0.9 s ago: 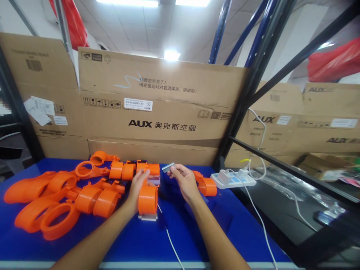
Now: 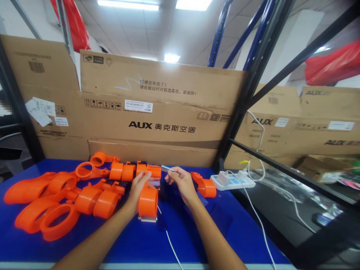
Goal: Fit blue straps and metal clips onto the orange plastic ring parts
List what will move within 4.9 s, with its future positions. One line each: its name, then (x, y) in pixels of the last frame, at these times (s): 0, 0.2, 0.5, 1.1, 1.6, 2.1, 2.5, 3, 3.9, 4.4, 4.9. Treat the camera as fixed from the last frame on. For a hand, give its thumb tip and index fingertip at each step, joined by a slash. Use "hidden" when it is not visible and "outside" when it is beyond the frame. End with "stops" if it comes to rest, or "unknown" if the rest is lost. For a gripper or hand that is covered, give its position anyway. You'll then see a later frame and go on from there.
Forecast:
orange plastic ring part: (148, 195) (149, 195) (150, 196) (153, 198) (150, 196) (155, 198) (149, 195) (146, 191) (155, 201) (147, 196) (147, 196)
silver metal clip: (168, 168) (168, 168) (169, 169) (166, 170) (162, 167) (158, 168) (153, 165) (149, 163) hidden hidden hidden
glossy black clip: hidden hidden hidden hidden hidden hidden hidden (162, 188) (160, 174) (153, 169) (154, 170)
right hand: (169, 170)/(169, 174) (169, 170)/(170, 172) (169, 171)/(170, 175) (166, 172)/(166, 173) (171, 170)/(168, 168) (166, 174)/(163, 168) (165, 175)/(163, 174) (162, 187)/(163, 187) (164, 179)/(162, 167) (170, 192)/(168, 188) (168, 193)/(166, 192)

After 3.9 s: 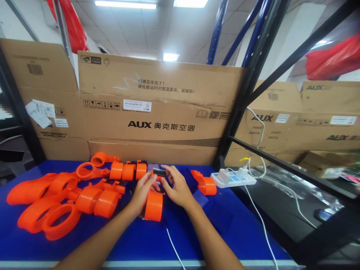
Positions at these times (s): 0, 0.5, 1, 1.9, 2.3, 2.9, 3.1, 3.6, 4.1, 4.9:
orange plastic ring part: (154, 200) (147, 195) (147, 195) (153, 203) stops
glossy black clip: (159, 173) (152, 168) (153, 169) (150, 175) (151, 174) stops
left hand: (156, 175)/(157, 176) (149, 170)/(149, 180) (149, 170)/(149, 180) (156, 177)/(154, 174) stops
right hand: (163, 178)/(161, 166) (169, 191)/(168, 187) (167, 191)/(165, 190) (165, 173)/(166, 165) (164, 173)/(160, 167) (161, 178)/(156, 167) (160, 180)/(156, 167) (159, 181)/(155, 170) (161, 181)/(157, 167) (163, 175)/(160, 165)

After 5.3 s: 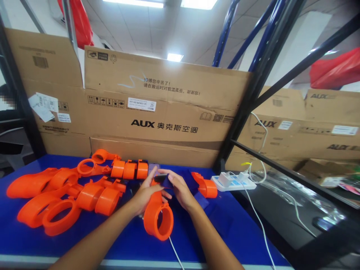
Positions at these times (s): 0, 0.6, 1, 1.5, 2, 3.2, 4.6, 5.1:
orange plastic ring part: (157, 211) (157, 211) (154, 205) (150, 196) (159, 195) (161, 196) (162, 183) (156, 170)
glossy black clip: (160, 178) (158, 179) (154, 174) (145, 170) (147, 173) (151, 174) hidden hidden
translucent blue strap: hidden hidden hidden (179, 183) (170, 164) (168, 175) (166, 173) (161, 178)
left hand: (165, 183)/(157, 168) (165, 183)/(165, 174) (154, 170)/(159, 170) (146, 167)/(154, 168) (148, 170)/(154, 168) (153, 173)/(154, 164) (150, 170)/(148, 162) (152, 170)/(146, 161)
right hand: (169, 174)/(158, 171) (162, 177)/(162, 173) (169, 170)/(166, 170) (173, 182)/(170, 182) (181, 166)/(179, 165) (172, 174)/(169, 165) (166, 178)/(165, 166) (161, 184)/(163, 168)

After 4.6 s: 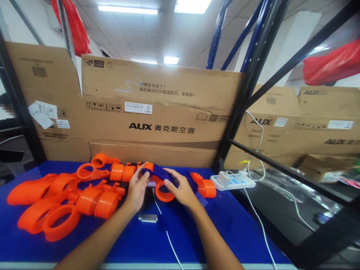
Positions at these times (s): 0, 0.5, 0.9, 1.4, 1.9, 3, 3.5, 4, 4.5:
orange plastic ring part: (160, 184) (154, 172) (153, 172) (153, 172) (162, 180) (175, 171) (172, 174) stops
translucent blue strap: (163, 175) (159, 179) (157, 178) (158, 178) (161, 171) (174, 164) (173, 165) stops
left hand: (148, 172)/(146, 165) (150, 173)/(143, 164) (150, 173)/(143, 165) (150, 172)/(143, 165) (146, 170)/(148, 165) (143, 169)/(149, 169) (144, 169)/(149, 170) (145, 171)/(150, 172) (148, 172)/(151, 173)
right hand: (164, 180)/(162, 168) (159, 186)/(161, 170) (159, 185)/(161, 169) (160, 184)/(161, 168) (166, 174)/(165, 167) (177, 167)/(175, 165) (171, 169)/(173, 170) (170, 171)/(171, 175) (168, 171)/(171, 174)

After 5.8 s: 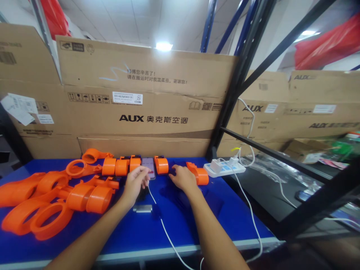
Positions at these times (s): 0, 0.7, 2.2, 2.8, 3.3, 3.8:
orange plastic ring part: (199, 175) (196, 170) (153, 167) (142, 174) (125, 176) (130, 177)
left hand: (148, 169)/(150, 171) (148, 168)/(149, 171) (151, 169)/(151, 162) (134, 161)/(140, 162) (119, 158)/(125, 165) (124, 159)/(131, 170)
right hand: (171, 174)/(172, 169) (189, 163)/(193, 161) (159, 171)/(155, 167) (164, 164)/(159, 164) (147, 209)/(149, 199) (150, 202)/(150, 199)

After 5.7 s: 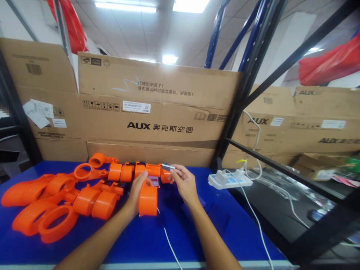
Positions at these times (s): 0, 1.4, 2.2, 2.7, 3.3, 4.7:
orange plastic ring part: (149, 194) (152, 199) (152, 195) (155, 196) (156, 196) (139, 185)
silver metal clip: (168, 167) (166, 170) (163, 166) (161, 167) (158, 168) (144, 160)
left hand: (148, 172)/(151, 185) (153, 175)/(152, 185) (148, 171)/(148, 184) (153, 174)/(153, 184) (152, 174)/(152, 184) (137, 167)/(139, 177)
right hand: (170, 170)/(172, 165) (168, 173)/(167, 169) (171, 170)/(168, 168) (170, 172)/(167, 170) (165, 176)/(164, 170) (155, 202)/(153, 197)

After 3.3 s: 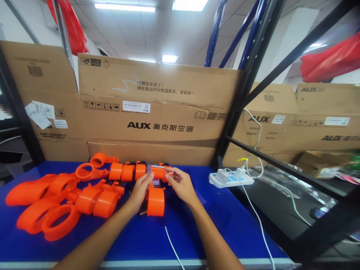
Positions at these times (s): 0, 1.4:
orange plastic ring part: (156, 195) (140, 184)
silver metal clip: (158, 167) (144, 159)
left hand: (153, 173)/(153, 183) (138, 166)/(139, 176)
right hand: (166, 175)/(164, 170) (156, 201)/(153, 196)

